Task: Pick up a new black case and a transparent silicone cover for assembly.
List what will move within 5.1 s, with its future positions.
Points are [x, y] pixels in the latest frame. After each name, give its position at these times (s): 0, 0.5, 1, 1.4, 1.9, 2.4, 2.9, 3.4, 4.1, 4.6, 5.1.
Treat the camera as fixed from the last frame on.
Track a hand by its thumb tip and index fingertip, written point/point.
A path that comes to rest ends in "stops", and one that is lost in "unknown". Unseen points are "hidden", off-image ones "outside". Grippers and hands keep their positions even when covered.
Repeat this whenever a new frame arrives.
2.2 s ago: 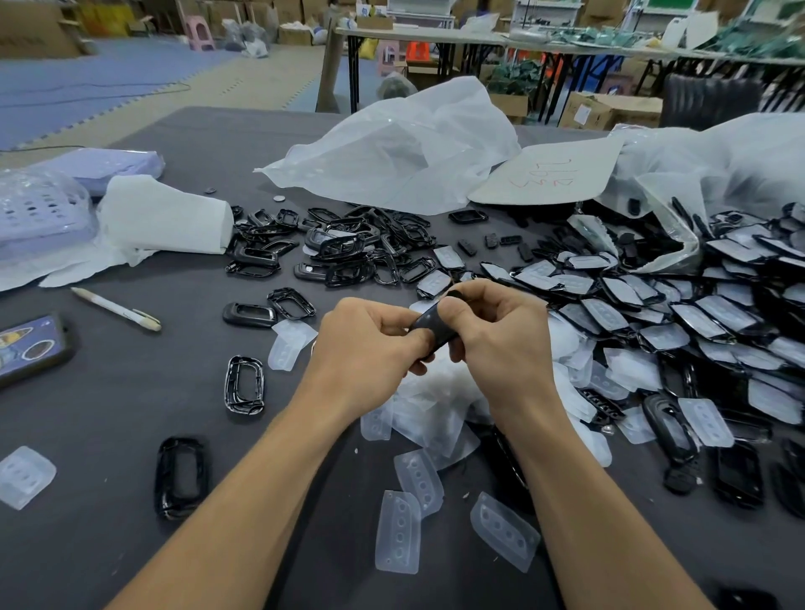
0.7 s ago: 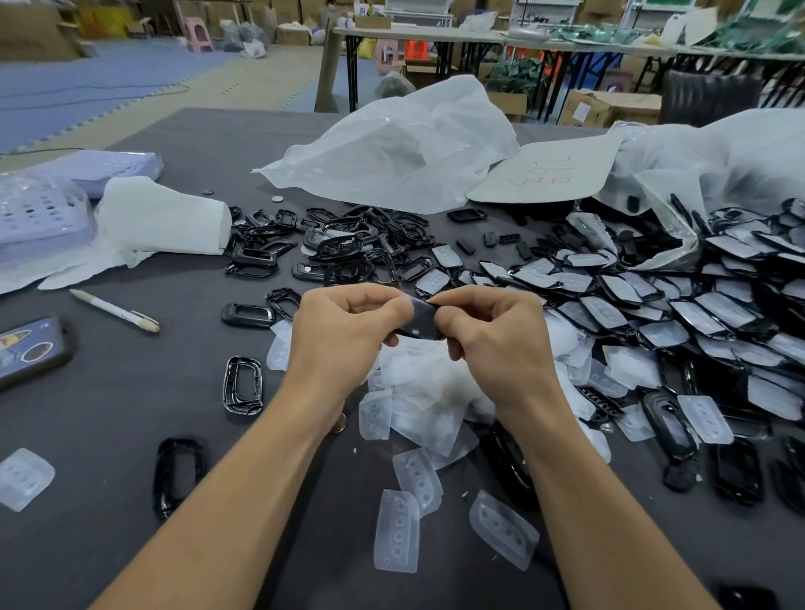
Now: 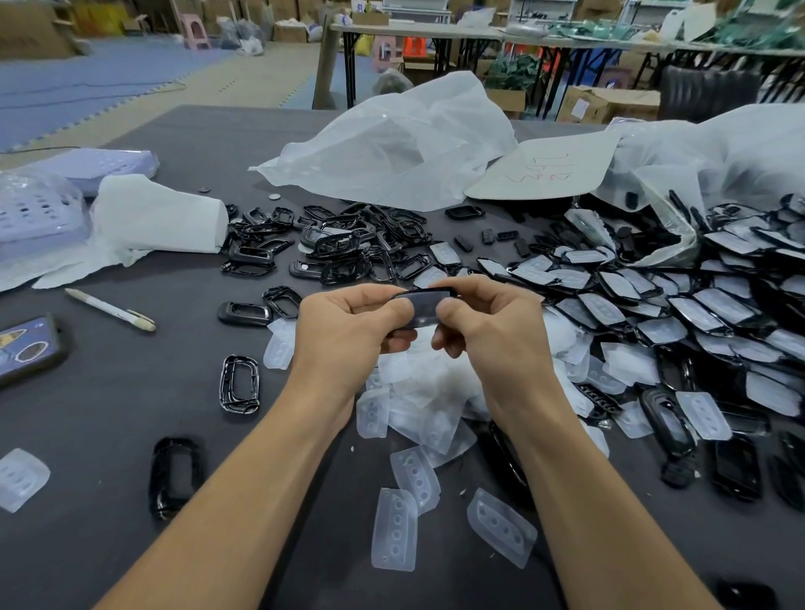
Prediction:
black key fob case: [424, 307] [429, 308] [431, 292] [429, 335] [431, 306] [427, 300] [426, 311] [431, 335] [433, 341] [424, 328] [415, 326]
transparent silicone cover: [424, 308] [429, 310] [432, 292] [429, 325] [429, 301] [425, 296] [428, 307] [435, 335] [435, 341] [439, 294] [432, 318]
left hand: [404, 307]/[409, 300] [415, 315]/[419, 300] [415, 306]/[412, 293] [420, 302]/[424, 286] [415, 306]/[405, 285] [419, 307]/[410, 285] [418, 309]/[410, 293] [425, 327]/[432, 321] [420, 323]/[436, 320] [408, 319]/[419, 312] [404, 317]/[399, 312]
right hand: [441, 307]/[430, 289] [448, 294]/[443, 287] [434, 304]/[439, 264] [440, 327]/[423, 281] [430, 298]/[432, 301] [440, 283]/[440, 271] [433, 297]/[419, 270] [427, 312]/[422, 307] [421, 315]/[415, 306] [463, 277]/[462, 274] [434, 322]/[443, 299]

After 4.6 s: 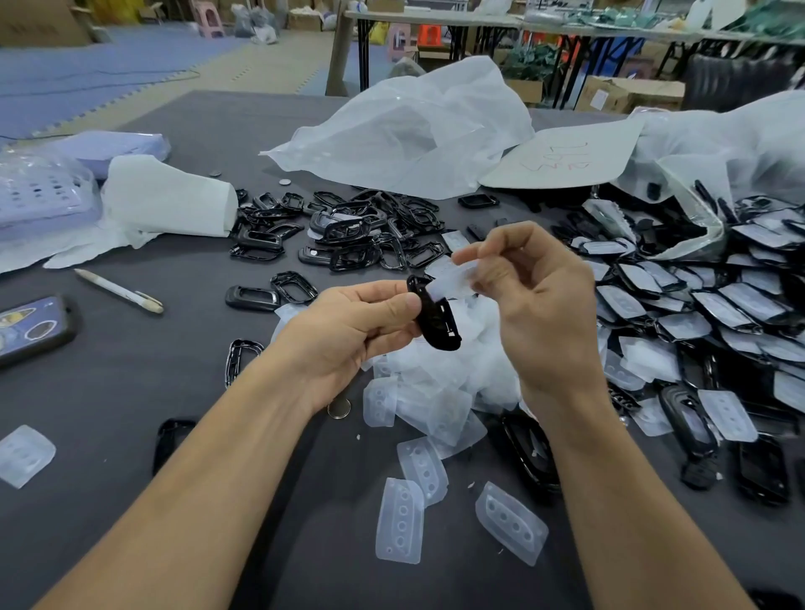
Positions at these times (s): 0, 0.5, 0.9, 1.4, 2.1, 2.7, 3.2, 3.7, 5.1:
black key fob case: [435, 314] [426, 312] [427, 305] [408, 307] [432, 325] [437, 327] [443, 344] [424, 293] [437, 303]
transparent silicone cover: [453, 279] [445, 303] [437, 316] [450, 301] [438, 321] [443, 324] [438, 343] [424, 289] [436, 300]
left hand: [420, 304]/[430, 297] [415, 303]/[410, 297] [409, 296]/[410, 289] [405, 295]/[413, 285] [445, 304]/[444, 295] [430, 319]/[447, 300] [440, 317]/[452, 316] [420, 291]/[423, 281] [422, 300]/[436, 298]
right hand: [478, 262]/[478, 258] [446, 308]/[457, 284] [444, 316]/[450, 299] [441, 300]/[460, 302] [437, 303]/[446, 305] [437, 303]/[447, 310] [440, 320]/[443, 305] [433, 304]/[435, 284] [437, 298]/[434, 295]

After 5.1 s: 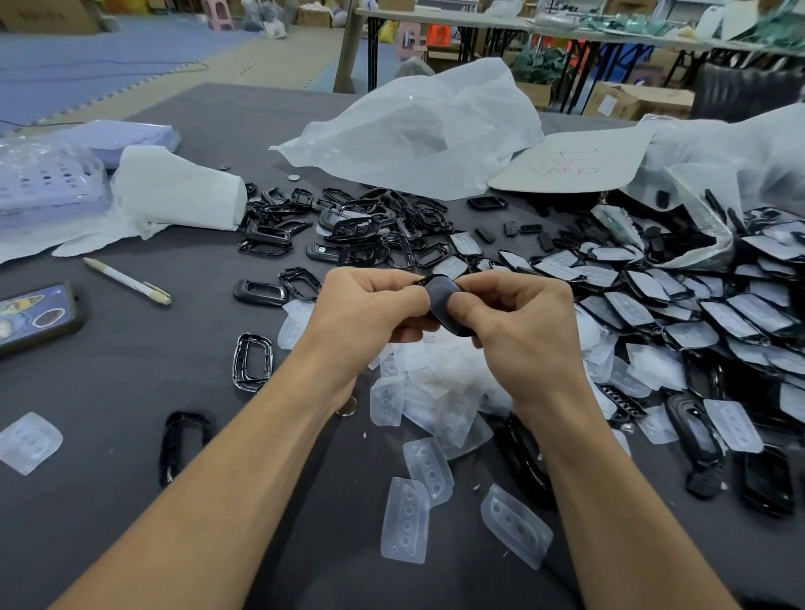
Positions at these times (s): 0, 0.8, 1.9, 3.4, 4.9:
transparent silicone cover: [445, 302] [455, 316] [457, 297] [451, 295] [457, 298]
left hand: [431, 301]/[445, 299] [437, 304]/[454, 305] [430, 315]/[445, 288] [432, 313]/[443, 283] [423, 323]/[454, 300]
right hand: [446, 300]/[444, 296] [448, 290]/[447, 303] [485, 271]/[467, 277] [474, 294]/[462, 285] [471, 277]/[468, 283]

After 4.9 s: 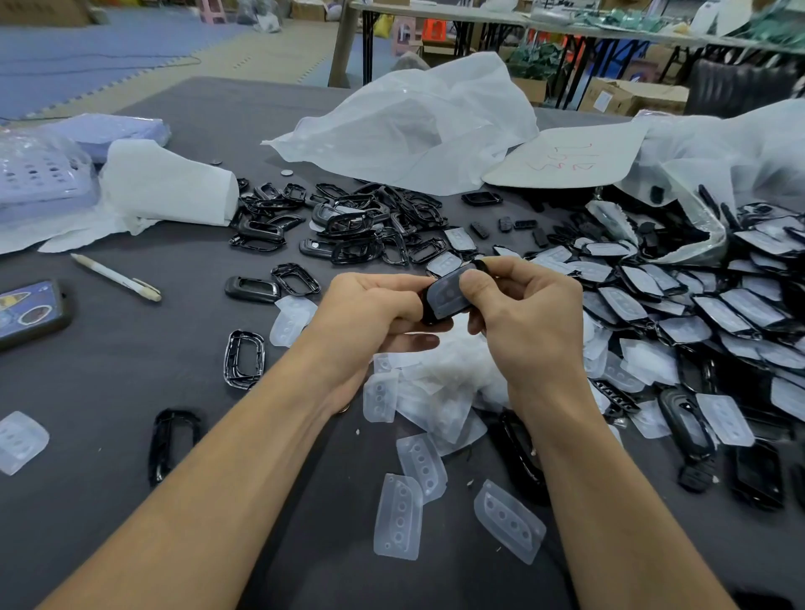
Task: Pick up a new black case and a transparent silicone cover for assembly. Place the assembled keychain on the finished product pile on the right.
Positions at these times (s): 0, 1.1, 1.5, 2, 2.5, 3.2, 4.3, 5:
black key fob case: [450, 293] [448, 294] [450, 300] [465, 308] [636, 274] [651, 275] stops
transparent silicone cover: [450, 293] [448, 294] [450, 300] [465, 308] [635, 271] [652, 273] stops
small black plastic insert: [479, 230] [479, 230] [479, 230] [479, 230] [479, 230] hidden [444, 234] [453, 269]
left hand: [417, 319]/[448, 296] [434, 304]/[447, 308] [433, 310]/[449, 311] [440, 313]/[456, 314] [417, 288]/[424, 282] [414, 317]/[421, 324] [385, 275]/[387, 234] [354, 191]/[375, 205]
right hand: [465, 272]/[462, 278] [460, 274]/[459, 278] [461, 273]/[460, 291] [472, 329]/[460, 285] [627, 295]/[637, 265] [464, 247]/[442, 233] [452, 254]/[446, 229] [460, 271]/[451, 273]

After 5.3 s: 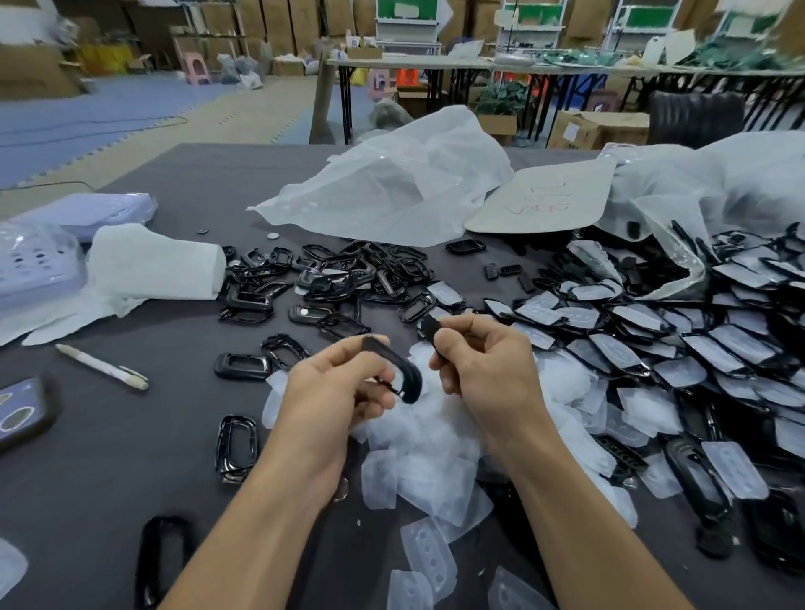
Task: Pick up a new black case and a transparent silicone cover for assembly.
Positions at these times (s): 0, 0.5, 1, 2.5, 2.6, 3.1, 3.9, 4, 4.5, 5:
black key fob case: [392, 369] [406, 364] [414, 347] [415, 355] [411, 355] [409, 358] [344, 337] [340, 338] [381, 354] [386, 355]
small black plastic insert: [430, 330] [427, 329] [452, 327] [423, 341] [419, 342] [418, 345] [359, 339] [355, 339] [395, 357] [401, 358]
left hand: [382, 367]/[390, 353] [390, 338]/[408, 343] [389, 328]/[408, 339] [423, 369]/[425, 336] [419, 372]/[417, 337] [414, 366]/[406, 328] [346, 339]/[342, 326] [340, 339]/[335, 327] [375, 359]/[375, 340] [378, 357]/[378, 341]
right hand: [439, 333]/[433, 332] [439, 349]/[431, 331] [467, 336]/[472, 318] [425, 348]/[430, 327] [423, 349]/[425, 330] [417, 356]/[417, 341] [405, 379]/[401, 381] [415, 362]/[405, 368] [434, 348]/[427, 343] [429, 336]/[435, 337]

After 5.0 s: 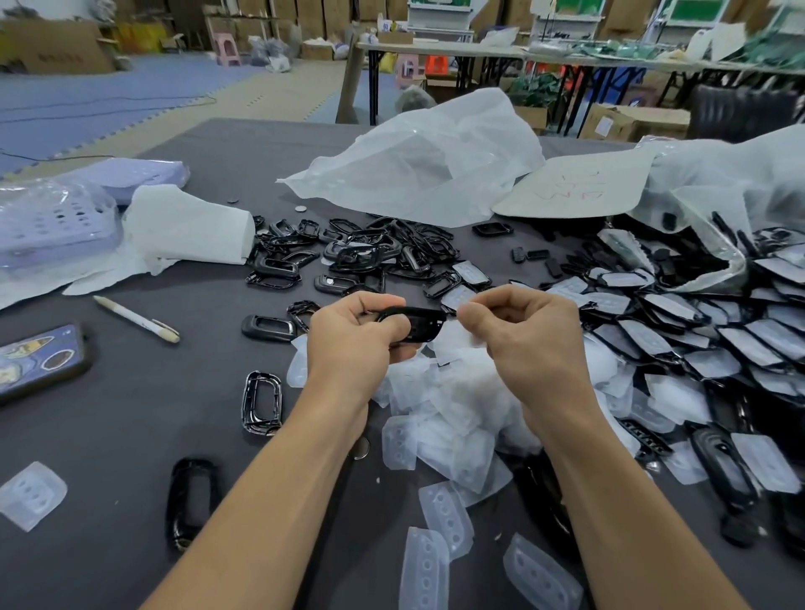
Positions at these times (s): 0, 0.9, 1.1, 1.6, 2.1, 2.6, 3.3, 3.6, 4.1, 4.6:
black key fob case: [410, 325] [406, 318] [410, 319] [428, 323] [431, 324] [439, 325] [440, 322] [442, 334] [428, 327] [433, 331]
transparent silicone cover: [455, 333] [449, 339] [450, 317] [430, 344] [437, 328] [443, 321] [440, 317] [443, 327] [426, 323] [432, 330]
left hand: [402, 326]/[403, 309] [399, 322]/[398, 304] [402, 323]/[401, 307] [429, 323]/[434, 308] [439, 333]/[446, 308] [440, 328]/[451, 306] [444, 336]/[445, 306] [435, 330]/[437, 296] [424, 326]/[410, 310] [415, 322]/[417, 321]
right hand: [455, 306]/[462, 306] [440, 336]/[452, 325] [448, 333]/[455, 299] [434, 336]/[432, 327] [439, 318]/[446, 311] [447, 303]/[464, 319] [452, 310]/[455, 304] [454, 327]/[452, 325] [441, 332]/[436, 330] [443, 328]/[435, 315]

